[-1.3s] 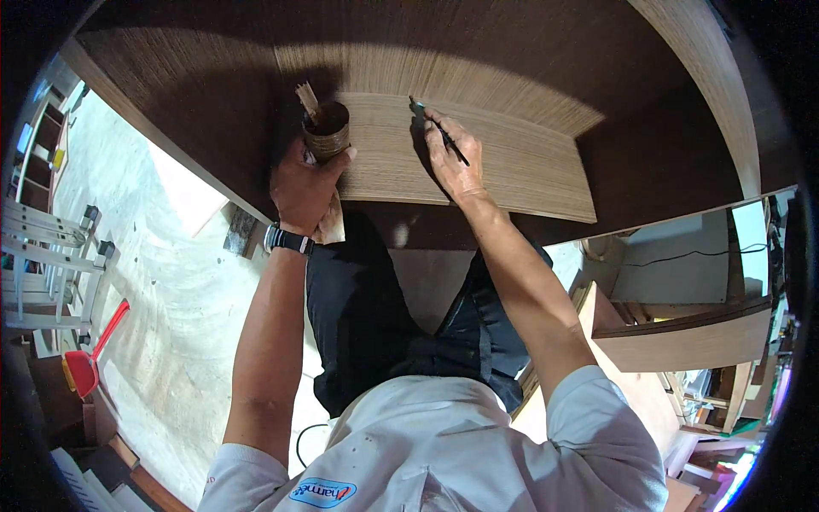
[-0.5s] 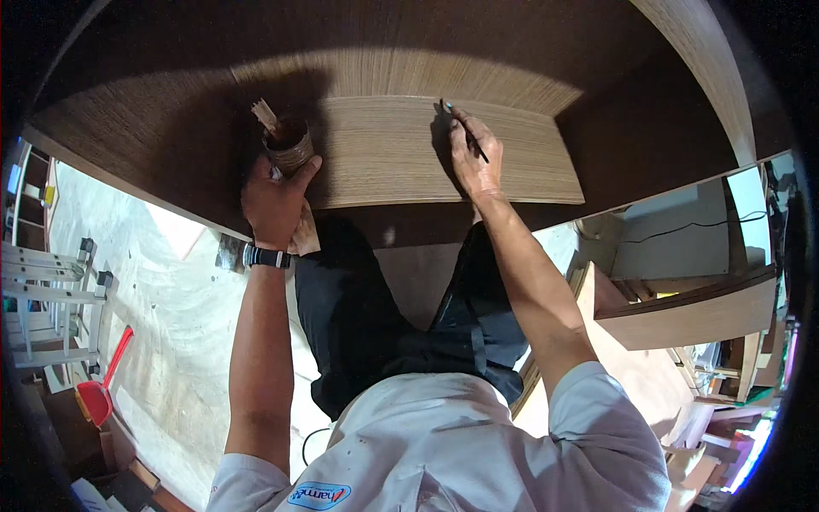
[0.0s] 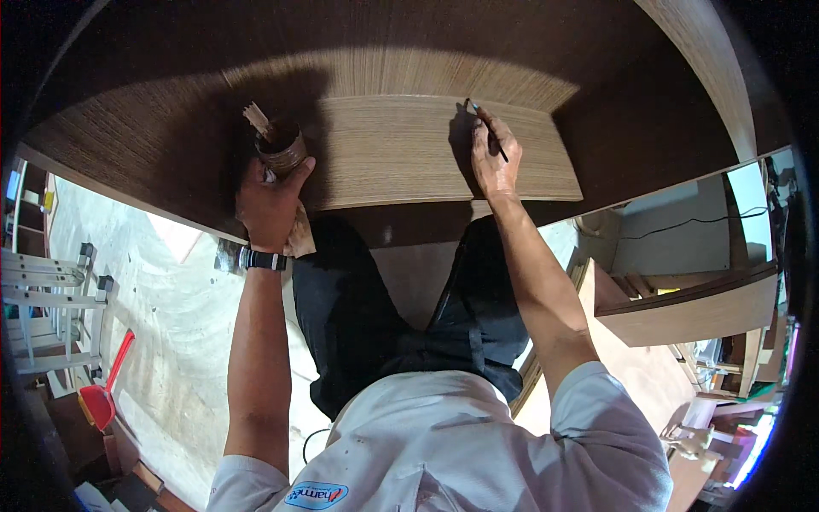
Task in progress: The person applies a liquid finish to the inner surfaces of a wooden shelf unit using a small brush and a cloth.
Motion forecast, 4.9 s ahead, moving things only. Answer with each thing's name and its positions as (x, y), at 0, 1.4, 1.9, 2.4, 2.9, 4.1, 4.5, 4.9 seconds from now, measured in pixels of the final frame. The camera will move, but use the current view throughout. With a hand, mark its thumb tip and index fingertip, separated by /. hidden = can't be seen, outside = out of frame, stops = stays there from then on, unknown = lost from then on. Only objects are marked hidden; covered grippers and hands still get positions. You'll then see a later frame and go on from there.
small brown cup with wooden stir stick: (280, 148) (279, 198) (322, 165) (334, 164) (323, 170) (271, 278) stops
thin blue and black paintbrush: (488, 128) (363, 121) (421, 138) (405, 148) (396, 148) (285, 125) (285, 128) (303, 126)
stained white cloth: (299, 234) (302, 282) (330, 259) (337, 262) (329, 270) (297, 355) stops
left hand: (311, 162)/(280, 153) (309, 209)/(274, 193) (341, 184)/(306, 169) (349, 186)/(310, 164) (339, 194)/(301, 171) (290, 289)/(257, 272) stops
right hand: (480, 124)/(481, 112) (353, 119)/(347, 102) (403, 143)/(388, 134) (385, 160)/(370, 151) (379, 156)/(358, 147) (276, 128)/(272, 114) (273, 130)/(269, 115) (293, 127)/(291, 110)

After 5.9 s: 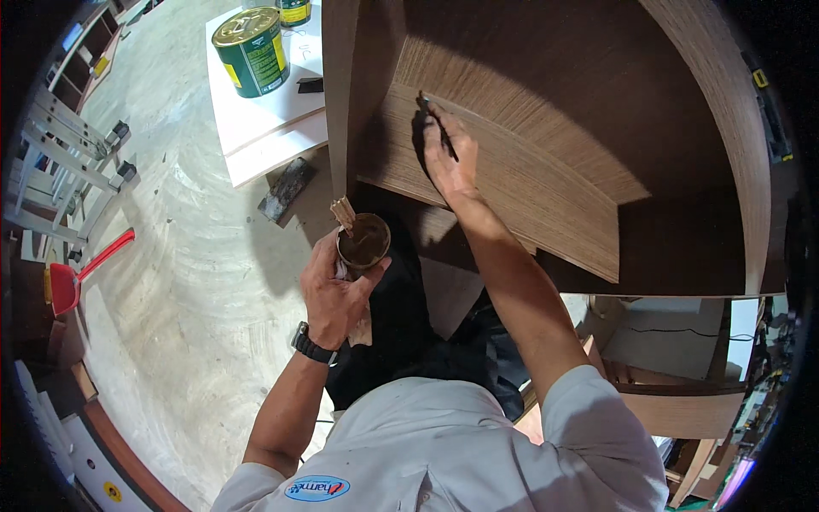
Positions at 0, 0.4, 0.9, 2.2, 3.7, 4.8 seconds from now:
small brown cup with wooden stir stick: (363, 242) (361, 247) (381, 239) (513, 169) (498, 273) (464, 235)
thin blue and black paintbrush: (439, 125) (419, 116) (443, 127) (606, 265) (612, 249) (614, 324)
stained white cloth: (361, 328) (360, 332) (372, 326) (468, 245) (457, 328) (442, 280)
left hand: (381, 264)/(356, 235) (379, 269)/(351, 238) (397, 263)/(371, 229) (508, 194)/(486, 164) (492, 290)/(474, 256) (453, 247)/(442, 227)
right hand: (434, 123)/(434, 104) (410, 113)/(408, 93) (440, 123)/(438, 104) (614, 275)/(610, 262) (620, 266)/(617, 252) (616, 345)/(618, 334)

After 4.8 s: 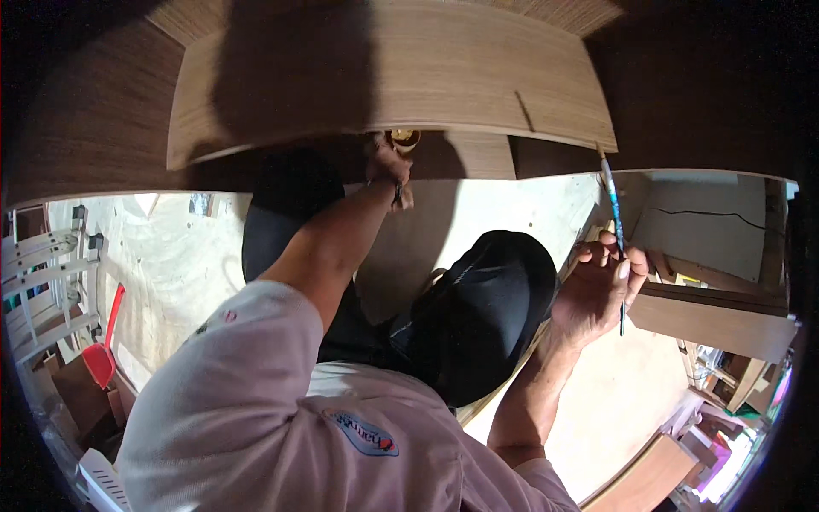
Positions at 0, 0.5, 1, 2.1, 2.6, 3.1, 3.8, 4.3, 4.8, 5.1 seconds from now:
thin blue and black paintbrush: (618, 230) (478, 166) (363, 106) (389, 181) (389, 198) (380, 186) (223, 238) (191, 271) (181, 281) (161, 299)
stained white cloth: (403, 197) (448, 282) (450, 216) (453, 259) (458, 253) (442, 239) (554, 56) (550, 43) (461, 18) (302, 26)
left hand: (403, 155)/(382, 138) (503, 184)/(512, 169) (355, 90)/(417, 116) (440, 209)/(445, 195) (445, 233)/(442, 201) (422, 213)/(442, 204) (264, 237)/(281, 217) (230, 263)/(243, 242) (205, 274)/(215, 253) (184, 284)/(189, 264)
right hand: (626, 269)/(628, 249) (507, 227)/(519, 192) (488, 230)/(498, 195) (484, 224)/(474, 203) (484, 215)/(480, 196) (451, 227)/(464, 187) (591, 50)/(591, 53) (570, 40)/(578, 46) (491, 4)/(489, 14) (336, 3)/(347, 10)

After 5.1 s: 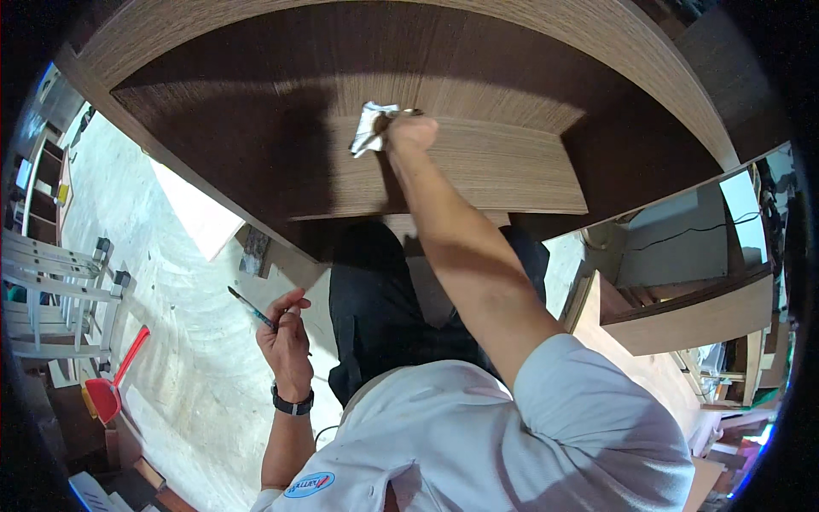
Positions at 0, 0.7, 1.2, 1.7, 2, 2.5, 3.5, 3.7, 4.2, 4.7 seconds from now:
thin blue and black paintbrush: (264, 319) (271, 322) (343, 239) (352, 221) (347, 223) (336, 239) (288, 339) (283, 359) (272, 347) (279, 332)
stained white cloth: (374, 128) (368, 171) (403, 221) (424, 244) (405, 235) (382, 240) (332, 144) (328, 143) (355, 121) (488, 129)
left hand: (291, 309)/(298, 293) (295, 309)/(303, 294) (384, 229)/(372, 205) (398, 223)/(380, 211) (381, 224)/(368, 221) (366, 224)/(363, 224) (307, 324)/(314, 312) (298, 342)/(303, 330) (289, 327)/(293, 315) (300, 314)/(303, 302)
right hand: (401, 114)/(406, 120) (376, 146)/(365, 124) (412, 193)/(397, 174) (407, 214)/(400, 196) (397, 210)/(398, 195) (391, 227)/(384, 215) (328, 131)/(309, 123) (317, 130)/(307, 124) (314, 142)/(317, 136) (447, 141)/(451, 138)

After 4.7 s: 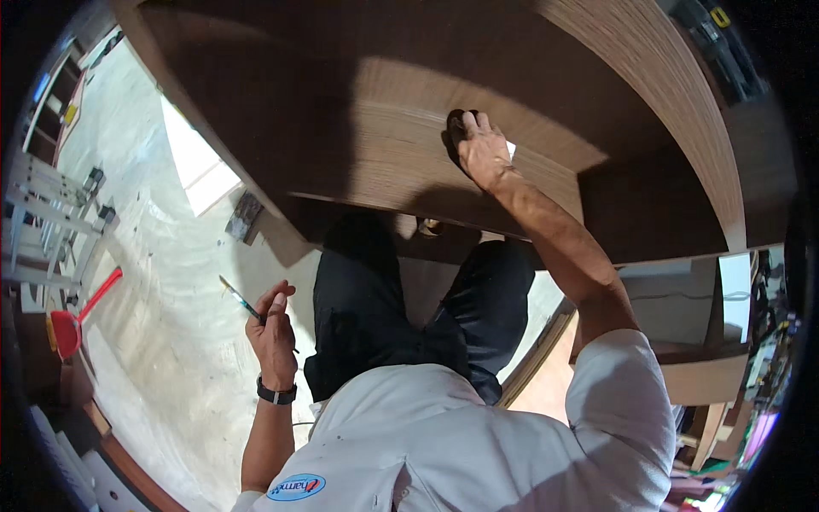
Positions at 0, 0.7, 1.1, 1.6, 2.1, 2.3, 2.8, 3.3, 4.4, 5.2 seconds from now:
thin blue and black paintbrush: (252, 311) (266, 307) (295, 298) (469, 229) (469, 225) (475, 230) (479, 285) (447, 266) (344, 280) (296, 292)
stained white cloth: (505, 147) (579, 200) (527, 231) (500, 286) (495, 269) (492, 268) (495, 276) (478, 286) (546, 164) (557, 164)
left hand: (277, 297)/(282, 284) (294, 291)/(298, 280) (331, 285)/(335, 276) (498, 246)/(499, 226) (495, 242)/(482, 242) (492, 239)/(479, 238) (500, 288)/(501, 275) (466, 280)/(462, 260) (378, 292)/(389, 265) (335, 302)/(343, 278)
right hand: (462, 150)/(466, 148) (559, 178)/(559, 171) (550, 212)/(549, 193) (519, 254)/(516, 241) (498, 275)/(503, 257) (507, 268)/(502, 257) (511, 264)/(504, 252) (488, 269)/(486, 259) (567, 162)/(568, 170) (565, 166)/(568, 173)

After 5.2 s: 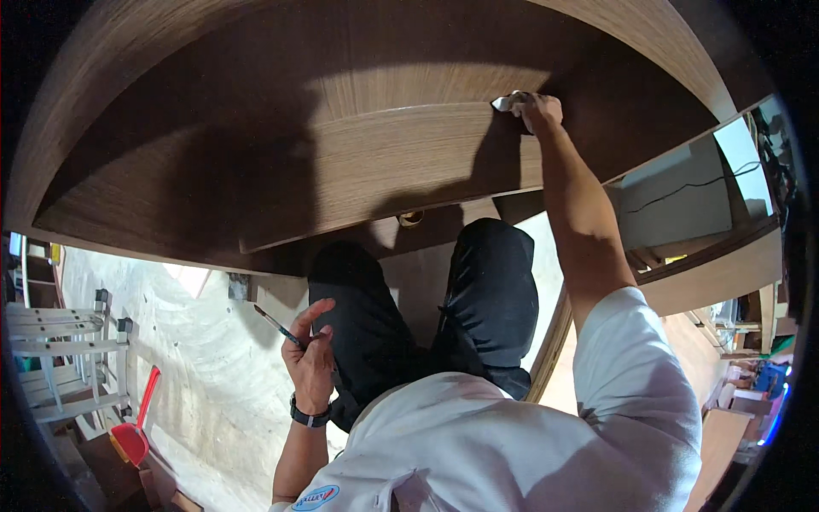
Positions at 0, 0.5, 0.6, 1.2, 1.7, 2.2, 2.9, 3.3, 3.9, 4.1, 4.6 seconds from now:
thin blue and black paintbrush: (289, 335) (286, 343) (276, 349) (260, 382) (268, 374) (270, 371) (267, 378) (264, 366) (269, 352) (280, 358) (302, 350)
stained white cloth: (511, 104) (425, 106) (381, 114) (284, 165) (325, 158) (295, 160) (265, 151) (263, 135) (365, 117) (401, 114) (518, 144)
left hand: (328, 331)/(326, 307) (317, 336)/(318, 315) (307, 340)/(306, 320) (285, 365)/(280, 348) (288, 360)/(282, 343) (290, 357)/(284, 340) (285, 360)/(276, 345) (285, 349)/(280, 334) (292, 331)/(289, 317) (303, 335)/(300, 322) (328, 327)/(326, 312)
right hand: (519, 102)/(526, 108) (449, 94)/(450, 108) (405, 102)/(409, 116) (284, 147)/(270, 149) (315, 143)/(295, 140) (291, 148)/(273, 140) (271, 152)/(257, 149) (267, 161)/(273, 155) (324, 152)/(318, 149) (419, 128)/(413, 125) (521, 126)/(522, 119)

